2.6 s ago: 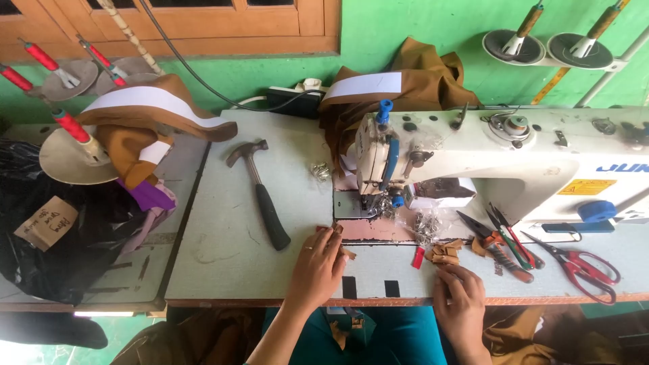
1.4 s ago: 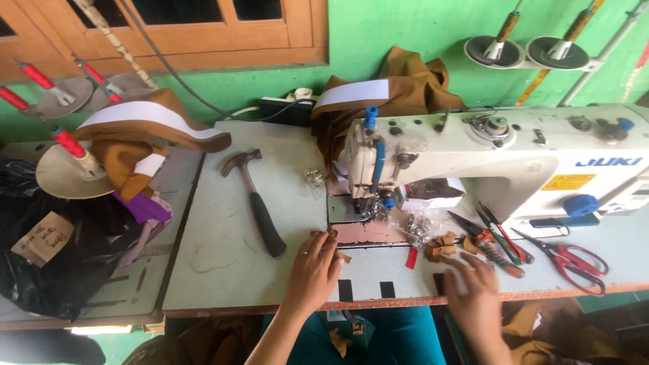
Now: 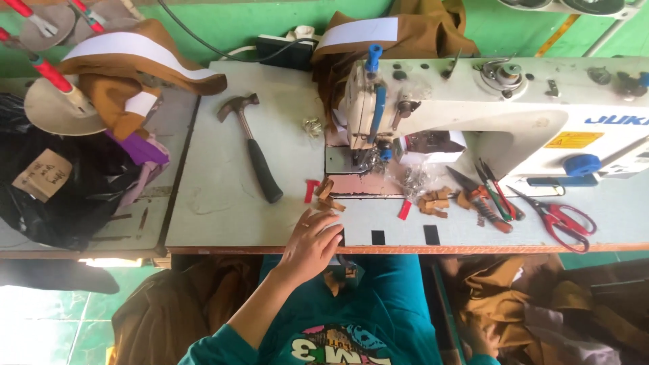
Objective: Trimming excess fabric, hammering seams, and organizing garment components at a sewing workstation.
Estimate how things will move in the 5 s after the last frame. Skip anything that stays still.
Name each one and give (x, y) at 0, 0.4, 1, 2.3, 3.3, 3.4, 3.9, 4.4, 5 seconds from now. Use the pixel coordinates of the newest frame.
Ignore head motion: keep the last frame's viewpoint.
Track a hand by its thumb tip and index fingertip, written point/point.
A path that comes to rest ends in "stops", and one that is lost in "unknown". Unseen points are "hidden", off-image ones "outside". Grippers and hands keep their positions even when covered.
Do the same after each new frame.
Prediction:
left hand: (341, 239)/(342, 229) (341, 237)/(343, 230) (403, 284)/(408, 277) (406, 235)/(414, 228) (427, 195)/(435, 166) (421, 201)/(421, 160) (412, 200)/(408, 167) (411, 198)/(407, 169) (410, 199)/(407, 174)

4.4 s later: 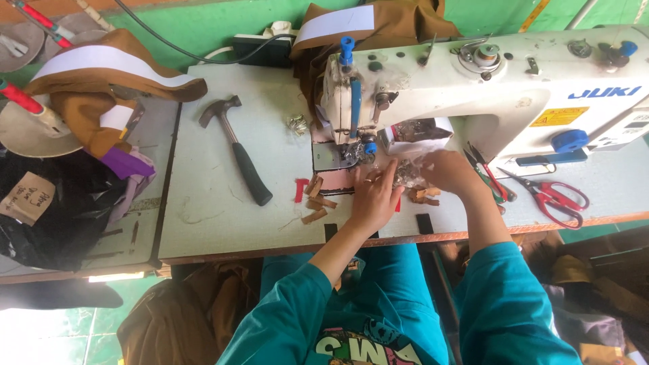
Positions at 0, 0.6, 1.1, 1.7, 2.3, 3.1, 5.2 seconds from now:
brown trousers with white waistband lining: (586, 319) (586, 319) (586, 319) (586, 319) (586, 319) (594, 350) (518, 308)
left hand: (402, 189)/(395, 161) (401, 190)/(396, 166) (398, 188)/(393, 167) (395, 186)/(392, 166) (395, 186)/(390, 160) (475, 228)/(479, 218) unknown
right hand: (421, 172)/(420, 166) (420, 172)/(417, 167) (418, 161)/(418, 159) (417, 158)/(419, 160) (417, 165)/(420, 159) (588, 300)/(598, 297) (453, 286)/(456, 277)

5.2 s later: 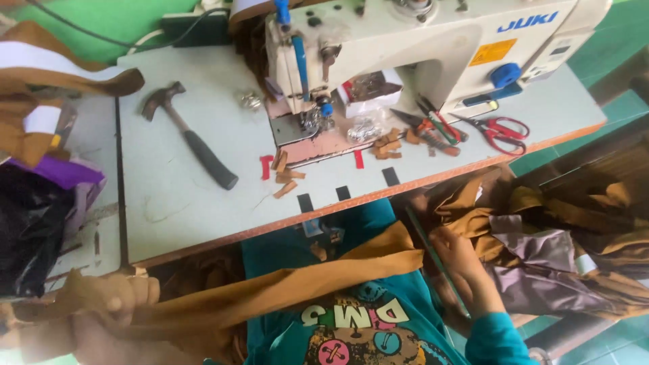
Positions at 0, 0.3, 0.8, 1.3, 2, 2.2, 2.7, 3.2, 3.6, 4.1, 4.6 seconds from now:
brown trousers with white waistband lining: (487, 243) (494, 254) (506, 242) (499, 250) (604, 244) (568, 244) (350, 303) (327, 296) (331, 286) (331, 257) (371, 246)
right hand: (429, 238)/(430, 229) (399, 264)/(397, 264) (548, 245)/(548, 237) (552, 276)/(552, 285) (482, 287)/(495, 281) (501, 293)/(556, 270) (404, 242)/(395, 218) (429, 234)/(422, 226) (403, 220)/(395, 201) (345, 230)/(341, 201) (376, 207)/(386, 216)

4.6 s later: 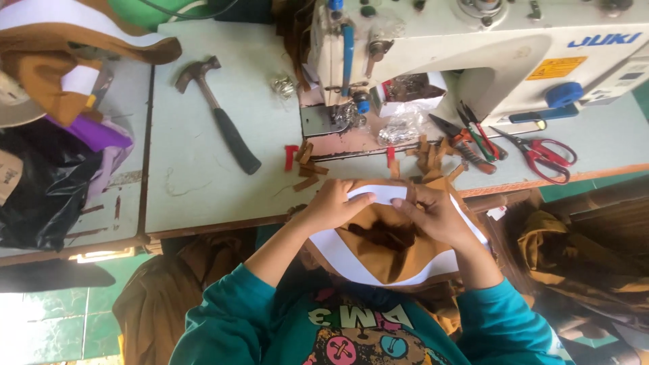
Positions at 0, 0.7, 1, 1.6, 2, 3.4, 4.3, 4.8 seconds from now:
red-handled scissors: (537, 153) (538, 162) (554, 206) (437, 221) (405, 201) (427, 218) (419, 216) (421, 217)
brown trousers with white waistband lining: (387, 241) (401, 248) (400, 248) (383, 257) stops
left hand: (379, 198)/(364, 196) (370, 198)/(365, 199) (373, 201)/(376, 201) (367, 208)/(368, 200) (371, 202)/(365, 194) stops
right hand: (397, 203)/(406, 213) (541, 179)/(553, 172) (545, 230)/(545, 204) (429, 238)/(437, 224) (382, 200)/(394, 185) (418, 235)/(427, 211) (410, 235)/(427, 220) (412, 235)/(440, 227)

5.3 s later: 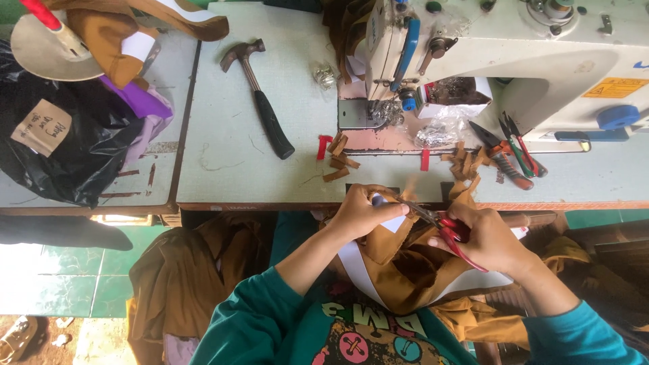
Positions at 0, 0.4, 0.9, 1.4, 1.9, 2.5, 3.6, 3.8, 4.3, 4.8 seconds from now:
red-handled scissors: (444, 227) (441, 226) (443, 228) (443, 228) (582, 206) (590, 165) (581, 162) stops
brown trousers with white waistband lining: (408, 266) (408, 266) (410, 267) (410, 266) (416, 256) (417, 256) (330, 239) (337, 231) (359, 232) (357, 232)
left hand: (407, 210)/(401, 203) (408, 215)/(404, 207) (413, 214)/(408, 208) (416, 219)/(411, 212) (380, 184)/(389, 187) (366, 184)/(346, 204) (324, 142)/(314, 170) (335, 125)/(327, 155) (361, 188)/(363, 160) (354, 176)/(368, 161)
right hand: (432, 243)/(447, 229) (428, 242)/(441, 226) (431, 245)/(444, 229) (431, 244)/(442, 228) (562, 214)/(577, 214) (609, 179)/(605, 165) (339, 182)/(333, 173) (359, 206)/(344, 192) (381, 170)/(379, 166) (380, 170)/(380, 169)

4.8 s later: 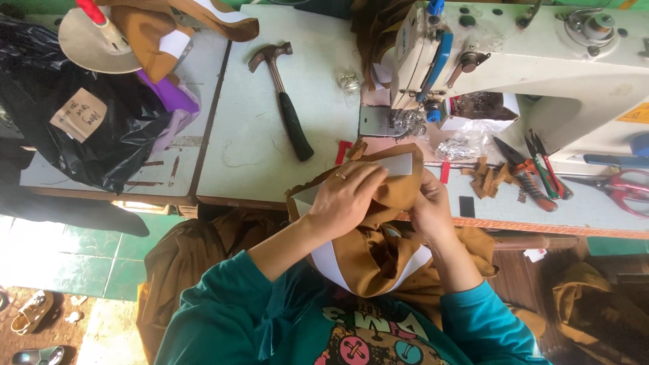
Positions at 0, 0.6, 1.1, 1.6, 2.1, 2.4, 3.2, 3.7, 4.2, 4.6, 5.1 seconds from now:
small metal hook fastener: hidden hidden hidden hidden hidden hidden (402, 164) (390, 157) (395, 161) (397, 162) (398, 169)
left hand: (374, 182)/(390, 168) (400, 174)/(379, 164) (388, 185)/(377, 151) (382, 183)/(383, 167) (382, 181)/(384, 165) (382, 183)/(384, 167) (376, 160)/(380, 132) (389, 165)/(391, 156) (388, 164)/(390, 161) (390, 169)/(393, 165) (392, 171)/(393, 169)
right hand: (401, 178)/(400, 177) (399, 182)/(394, 188) (413, 141)/(431, 134) (430, 129)/(430, 129) (414, 146)/(419, 143) (415, 141)/(416, 141) (402, 165)/(398, 166) (392, 162)/(391, 159) (400, 160)/(397, 162) (400, 167)/(400, 166) (398, 177)/(401, 175)

